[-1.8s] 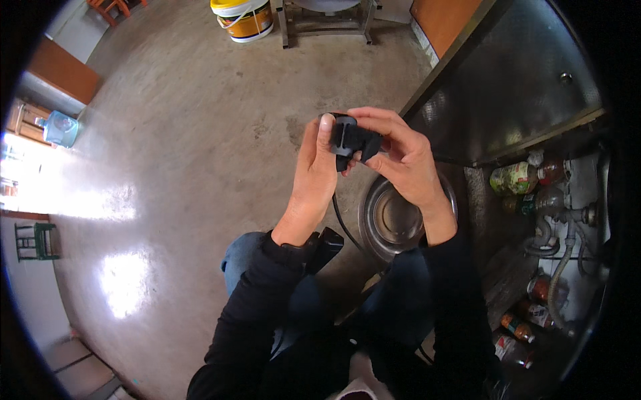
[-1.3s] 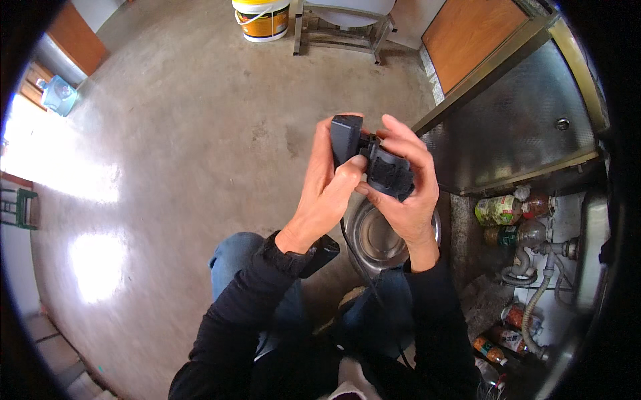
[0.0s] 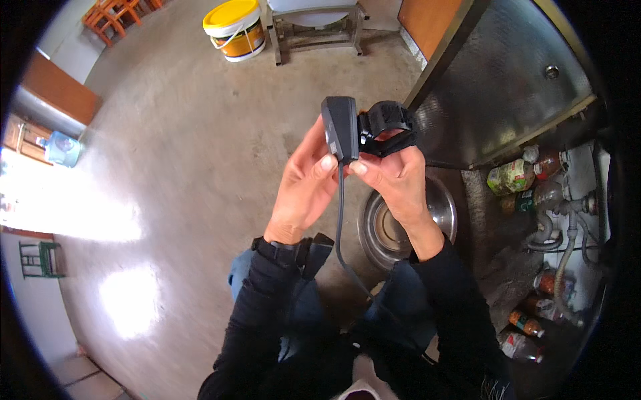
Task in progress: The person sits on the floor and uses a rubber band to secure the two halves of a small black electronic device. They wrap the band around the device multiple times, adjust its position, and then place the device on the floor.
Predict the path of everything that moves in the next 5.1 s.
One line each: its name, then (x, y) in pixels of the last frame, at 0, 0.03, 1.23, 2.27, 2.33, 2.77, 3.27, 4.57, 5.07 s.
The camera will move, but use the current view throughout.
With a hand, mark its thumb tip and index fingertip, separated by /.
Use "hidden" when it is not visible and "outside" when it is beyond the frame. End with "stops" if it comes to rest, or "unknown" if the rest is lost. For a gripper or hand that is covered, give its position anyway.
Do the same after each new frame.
small black device with strap and cable: (345, 129) (344, 129) (346, 128) (375, 118) (376, 117) (366, 119) (365, 115) (316, 104) (294, 112)
left hand: (333, 154)/(333, 111) (333, 156)/(333, 110) (348, 159)/(316, 96) (374, 148)/(369, 101) (374, 146)/(369, 102) (368, 149)/(364, 105) (369, 142)/(366, 100) (311, 112)/(301, 94) (304, 121)/(286, 100)
right hand: (353, 165)/(365, 123) (353, 166)/(365, 123) (404, 124)/(382, 110) (246, 384)/(233, 377) (239, 379)/(227, 371) outside/(234, 394) (237, 340)/(243, 336) (466, 41)/(451, 44) (396, 81)/(380, 80)

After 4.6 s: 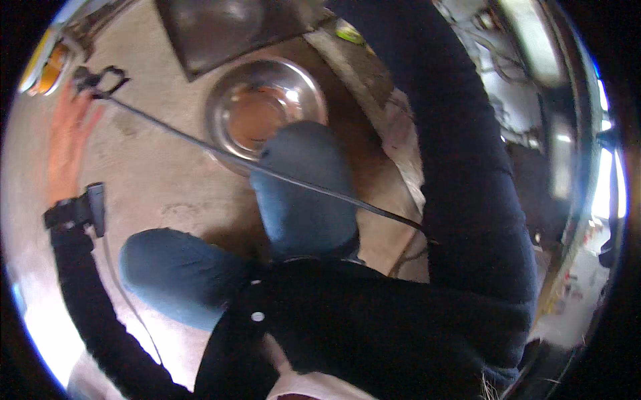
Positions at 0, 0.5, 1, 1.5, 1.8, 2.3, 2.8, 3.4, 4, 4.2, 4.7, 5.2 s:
small black device with strap and cable: (88, 79) (82, 101) (88, 59) (114, 64) (107, 70) (90, 67) (71, 95) (95, 48) (73, 29) (74, 33) (81, 51) (82, 53)
left hand: (80, 93)/(77, 81) (89, 101)/(74, 96) (95, 67)/(94, 42) (120, 75)/(112, 52) (111, 79)/(103, 60) (98, 93)/(79, 54) (74, 122)/(62, 75) unknown

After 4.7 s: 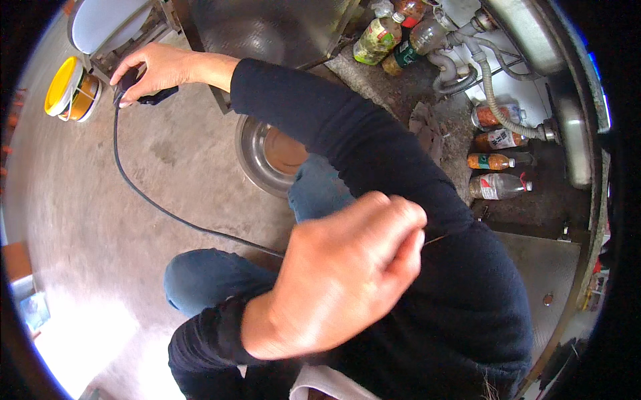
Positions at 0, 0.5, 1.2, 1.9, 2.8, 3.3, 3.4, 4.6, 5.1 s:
small black device with strap and cable: (127, 84) (128, 86) (148, 86) (137, 80) (94, 106) (128, 117) (125, 102) (142, 132) (105, 167)
yellow rubber band: (433, 241) (441, 237) (393, 213) (334, 180) (285, 210) (249, 195) (242, 168) (244, 169) (314, 201)
left hand: (405, 242)/(407, 221) (387, 251)/(405, 245) (403, 235)/(382, 230) (327, 208)/(312, 210) (254, 212)/(268, 219) (214, 119)/(204, 120) (208, 190)/(196, 202) (212, 182)/(206, 179) (259, 186)/(247, 144)
right hand: (124, 112)/(117, 89) (125, 113)/(117, 91) (150, 100)/(136, 84) (129, 96)/(120, 80) (88, 126)/(83, 99) (121, 130)/(116, 113) (116, 111)/(111, 94) (125, 137)/(133, 117) (99, 148)/(99, 139)

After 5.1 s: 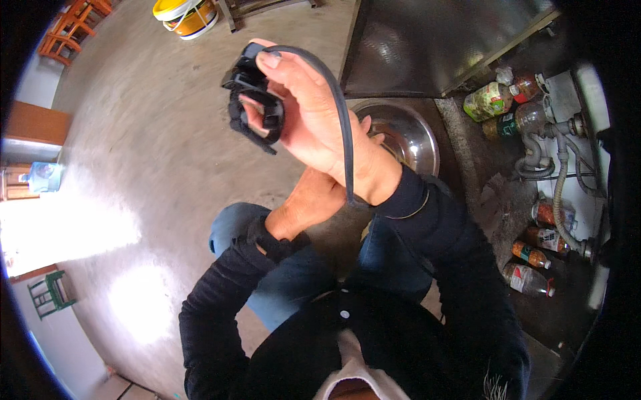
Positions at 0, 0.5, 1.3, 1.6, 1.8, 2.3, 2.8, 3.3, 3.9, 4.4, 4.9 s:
small black device with strap and cable: (250, 78) (244, 98) (287, 64) (280, 77) (276, 80) (259, 104) (248, 219) (242, 175) (279, 87) (251, 88) (239, 93)
yellow rubber band: (406, 213) (386, 205) (329, 205) (334, 206) (333, 207) (312, 190) (278, 159) (236, 121) (250, 122) (261, 123) (281, 119)
left hand: (365, 177)/(374, 136) (300, 129)/(323, 135) (219, 198)/(295, 196) (237, 197)/(293, 194) (264, 215)/(292, 200) (248, 170)/(248, 170) (259, 162)/(287, 152) (228, 152)/(244, 122) (267, 87)/(266, 71) (252, 88)/(259, 69) (237, 105)/(249, 78)
right hand: (264, 57)/(252, 50) (256, 109)/(240, 68) (288, 96)/(281, 49) (287, 112)/(270, 67) (289, 111)/(265, 74) (275, 135)/(243, 101) (262, 238)/(246, 269) (262, 207)/(232, 157) (298, 124)/(274, 49) (274, 117)/(233, 57) (290, 162)/(246, 114)

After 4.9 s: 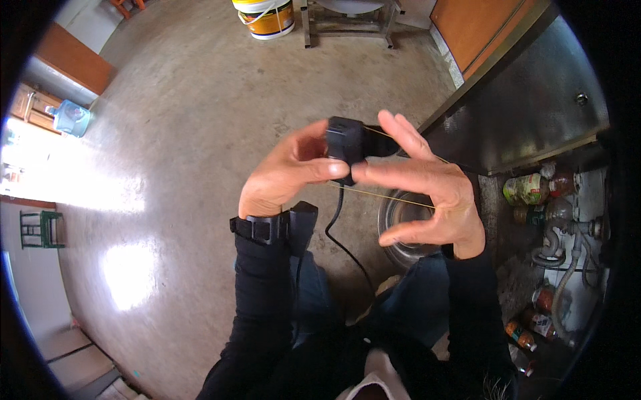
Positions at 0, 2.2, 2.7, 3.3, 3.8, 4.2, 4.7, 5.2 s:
small black device with strap and cable: (346, 146) (375, 147) (342, 132) (329, 116) stops
yellow rubber band: (389, 197) (400, 122) (426, 129) (388, 140) (347, 160) (390, 138) (362, 146) (356, 146)
left hand: (348, 164)/(354, 130) (370, 178)/(367, 121) (310, 119)/(359, 128) (299, 108)/(348, 111) (302, 100)/(354, 106) (307, 102)/(358, 114) (324, 107)/(336, 106) (323, 106)/(337, 109)
right hand: (383, 240)/(365, 186) (433, 159)/(398, 111) (432, 157)/(401, 135) (385, 179)/(362, 170) (330, 240)/(323, 170) (401, 156)/(386, 157) (379, 175)/(381, 170) (381, 169)/(377, 167)

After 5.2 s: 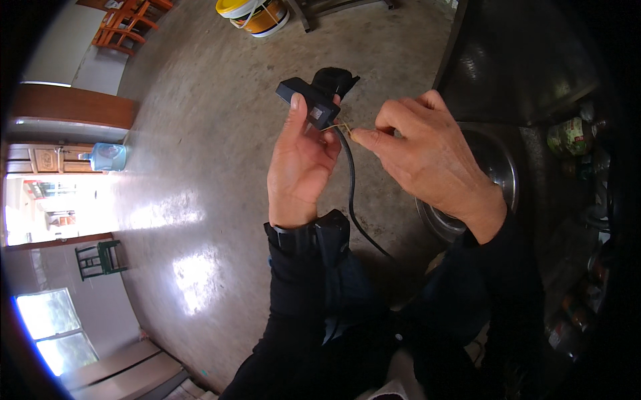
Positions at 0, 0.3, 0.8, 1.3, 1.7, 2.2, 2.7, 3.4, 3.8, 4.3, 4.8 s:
small black device with strap and cable: (311, 101) (317, 100) (351, 111) (368, 134) (362, 129) (374, 129) (376, 143) (375, 148) (368, 129) (330, 120) (330, 122)
yellow rubber band: (343, 127) (347, 133) (365, 152) (358, 150) (354, 148) (377, 161) (378, 158) (374, 162) (367, 161) (366, 122) (373, 172)
left hand: (295, 96)/(319, 92) (304, 93)/(326, 94) (345, 104)/(353, 109) (383, 153)/(353, 121) (369, 148)/(334, 117) (358, 160)/(359, 111) (395, 181)/(379, 120) (384, 178)/(378, 121) (381, 169)/(360, 100) (330, 136)/(310, 93) (338, 136)/(310, 103)
right hand: (378, 147)/(373, 145) (375, 151)/(369, 150) (389, 158)/(387, 162) (398, 188)/(387, 184) (395, 184)/(381, 178) (396, 178)/(372, 167) (403, 187)/(373, 172) (395, 165)/(379, 167) (392, 158)/(380, 166) (394, 142)/(385, 151) (384, 184)/(389, 179)

